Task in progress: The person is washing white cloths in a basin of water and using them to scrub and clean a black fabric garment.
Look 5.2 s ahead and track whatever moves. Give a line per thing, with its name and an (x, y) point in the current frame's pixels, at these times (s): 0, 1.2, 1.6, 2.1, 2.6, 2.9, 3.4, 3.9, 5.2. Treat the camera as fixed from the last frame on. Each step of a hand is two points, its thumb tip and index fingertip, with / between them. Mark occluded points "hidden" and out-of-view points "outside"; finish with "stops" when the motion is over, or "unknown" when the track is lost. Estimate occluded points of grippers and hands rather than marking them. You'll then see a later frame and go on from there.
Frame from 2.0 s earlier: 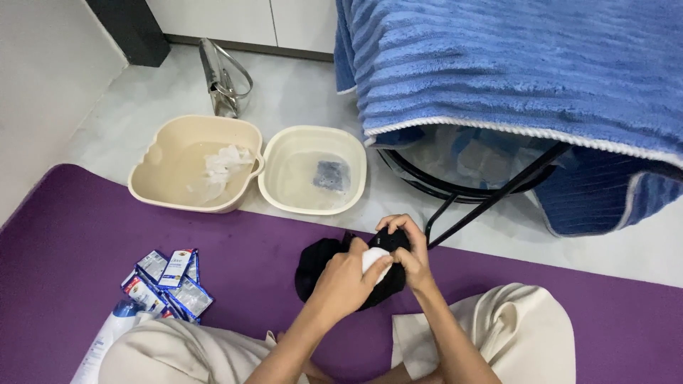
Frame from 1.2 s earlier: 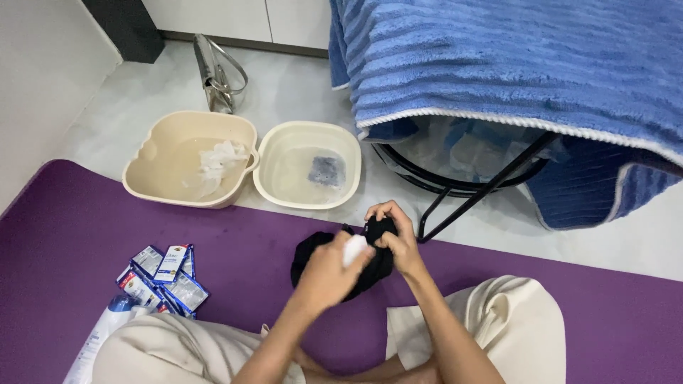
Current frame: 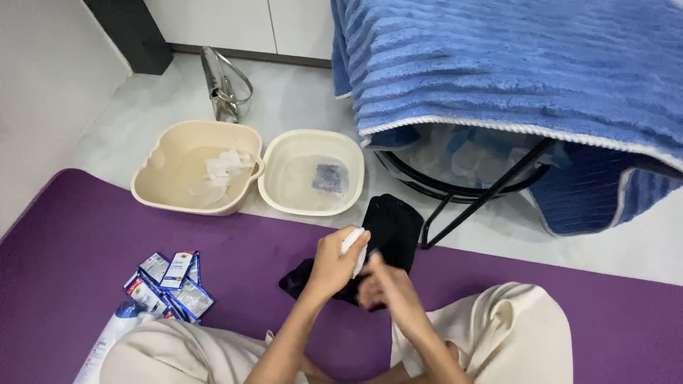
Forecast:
black fabric bag with strap: (382, 243) (409, 249) (414, 255) (430, 267) (429, 274) (437, 271) (431, 279) stops
white wipe cloth: (355, 247) (364, 232) (366, 227) (365, 238) (393, 257) (387, 250) (364, 246) (392, 249) (390, 240)
left hand: (365, 238)/(362, 245) (372, 227)/(361, 203) (366, 223)/(370, 212) (370, 235)/(366, 231) (399, 268)/(402, 237) (392, 250)/(383, 226) (366, 245)/(368, 236) (393, 249)/(387, 232) (395, 244)/(395, 220)
right hand: (378, 256)/(356, 280) (424, 235)/(397, 215) (424, 246)/(398, 223) (415, 248)/(383, 228) (411, 256)/(376, 253) (424, 250)/(416, 224) (407, 252)/(371, 235) (404, 255)/(362, 247) (412, 244)/(389, 223)

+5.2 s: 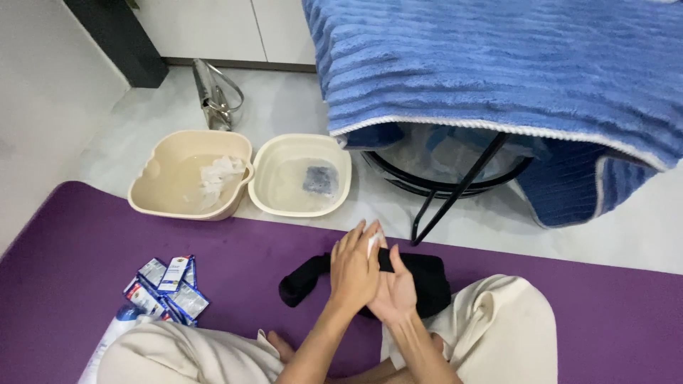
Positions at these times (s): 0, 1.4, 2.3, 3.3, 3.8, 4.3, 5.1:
black fabric bag with strap: (414, 282) (407, 281) (410, 279) (404, 276) (406, 276) (405, 278) (400, 281)
white wipe cloth: (372, 242) (350, 227) (359, 294) (300, 247) (357, 251) (352, 254) (367, 245)
left hand: (376, 246)/(376, 223) (356, 227)/(353, 224) (374, 266)/(354, 293) (303, 243)/(304, 237) (368, 268)/(355, 233) (348, 259)/(357, 235) (362, 257)/(366, 230)
right hand: (393, 245)/(372, 226) (377, 249)/(345, 235) (400, 246)/(376, 236) (386, 240)/(372, 234) (383, 248)/(362, 245) (387, 252)/(369, 243) (366, 257)/(344, 250)

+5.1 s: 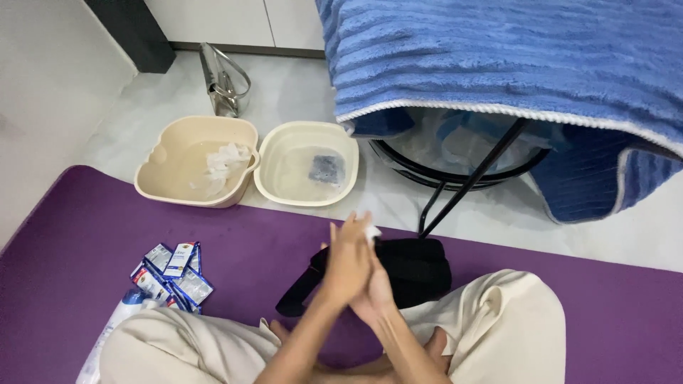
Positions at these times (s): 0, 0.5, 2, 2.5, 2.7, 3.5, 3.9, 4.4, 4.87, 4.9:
white wipe cloth: (370, 234) (366, 257) (312, 235) (331, 250) (347, 261) (303, 253) (336, 265) (337, 246) (358, 272) (359, 271)
left hand: (365, 245)/(370, 219) (362, 267)/(373, 250) (319, 233)/(315, 227) (324, 246)/(325, 238) (351, 261)/(352, 246) (299, 248)/(297, 241) (337, 252)/(339, 246) (339, 234)/(333, 239) (359, 259)/(350, 260) (364, 265)/(354, 264)
right hand: (369, 245)/(347, 238) (384, 243)/(370, 221) (354, 245)/(335, 226) (359, 249)/(342, 223) (369, 247)/(358, 224) (390, 245)/(385, 220) (361, 245)/(341, 230) (360, 247)/(340, 247) (375, 248)/(346, 231) (377, 247)/(349, 229)

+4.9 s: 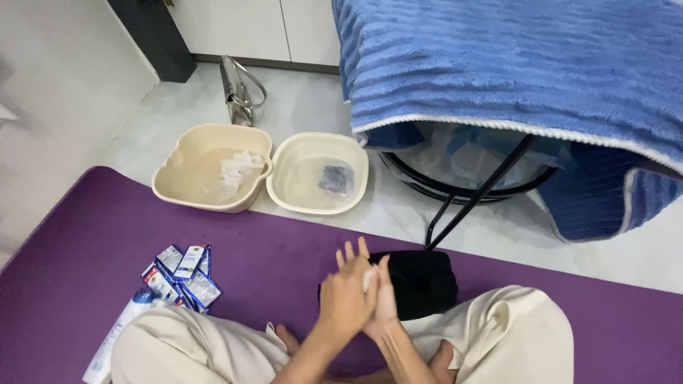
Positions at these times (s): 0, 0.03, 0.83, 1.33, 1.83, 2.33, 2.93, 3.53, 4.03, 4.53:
black fabric bag with strap: (409, 283) (409, 280) (408, 281) (414, 280) (413, 282) (413, 283) (423, 282) (417, 280) (410, 276) (417, 282)
white wipe cloth: (368, 278) (370, 277) (348, 256) (362, 265) (340, 262) (352, 267) (369, 261) (340, 268) (350, 283) (378, 265)
left hand: (370, 266)/(361, 266) (374, 272)/(365, 270) (353, 252)/(341, 232) (358, 280)/(367, 269) (343, 267)/(344, 258) (360, 271)/(362, 257) (364, 270)/(377, 262) (340, 265)/(342, 250) (367, 294)/(369, 291) (374, 278)/(389, 256)
right hand: (387, 255)/(358, 237) (389, 254)/(361, 235) (379, 250)/(348, 246) (395, 253)/(378, 233) (410, 245)/(401, 222) (399, 246)/(371, 225) (408, 245)/(399, 223) (413, 242)/(407, 220) (432, 235)/(397, 214) (400, 247)/(384, 225)

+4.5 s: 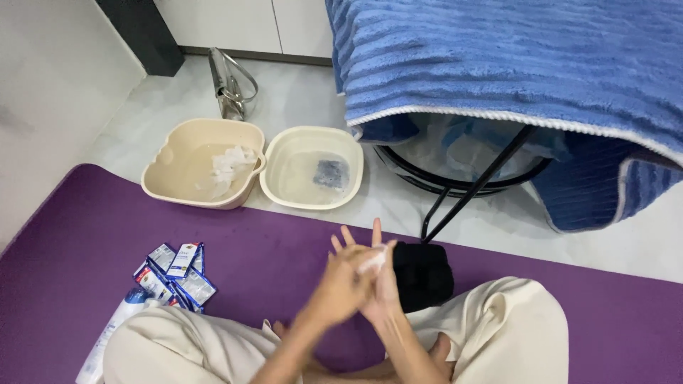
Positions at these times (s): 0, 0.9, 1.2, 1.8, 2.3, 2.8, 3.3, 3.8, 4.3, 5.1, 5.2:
black fabric bag with strap: (412, 275) (413, 271) (409, 273) (412, 275) (418, 279) (410, 272) (417, 268) (412, 268) (408, 267) (409, 264) (408, 261)
white wipe cloth: (372, 260) (343, 282) (349, 261) (359, 251) (353, 285) (336, 245) (375, 274) (351, 268) (353, 240) (366, 246) (375, 258)
left hand: (368, 273)/(384, 251) (354, 281)/(354, 265) (353, 263)/(353, 249) (355, 262)/(364, 247) (354, 289)/(362, 263) (337, 243)/(338, 228) (372, 280)/(378, 265) (355, 271)/(356, 260) (354, 237)/(349, 216) (356, 254)/(361, 244) (365, 270)/(371, 253)
right hand: (394, 242)/(377, 220) (428, 236)/(408, 212) (382, 242)/(358, 226) (382, 247)/(360, 230) (401, 244)/(386, 223) (378, 245)/(370, 226) (407, 238)/(403, 217) (413, 233)/(405, 215) (397, 233)/(382, 217) (406, 243)/(400, 219) (411, 244)/(405, 220)

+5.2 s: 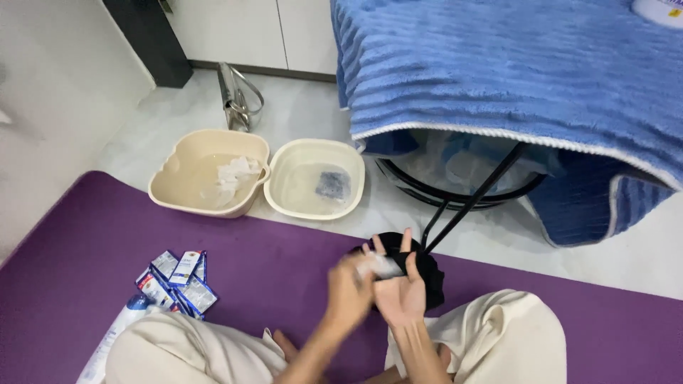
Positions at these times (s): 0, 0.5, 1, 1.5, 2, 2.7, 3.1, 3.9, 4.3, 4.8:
black fabric bag with strap: (410, 269) (399, 271) (388, 270) (348, 274) (339, 293) (304, 294) (315, 300) (316, 300) (304, 290) (309, 286)
white wipe cloth: (377, 266) (356, 271) (319, 253) (285, 268) (307, 287) (369, 321) (330, 274) (329, 269) (366, 259) (375, 262)
left hand: (367, 277)/(374, 260) (344, 278)/(353, 266) (315, 250)/(321, 235) (279, 276)/(305, 234) (316, 304)/(317, 267) (371, 330)/(355, 295) (325, 268)/(331, 262) (330, 280)/(328, 255) (368, 275)/(381, 265) (366, 279)/(384, 267)
right hand: (412, 252)/(407, 228) (400, 250)/(391, 225) (407, 247)/(406, 223) (408, 248)/(408, 228) (406, 237)/(376, 225) (373, 276)/(368, 263) (379, 260)/(376, 260) (372, 248)/(356, 259) (385, 244)/(367, 246) (397, 243)/(378, 243)

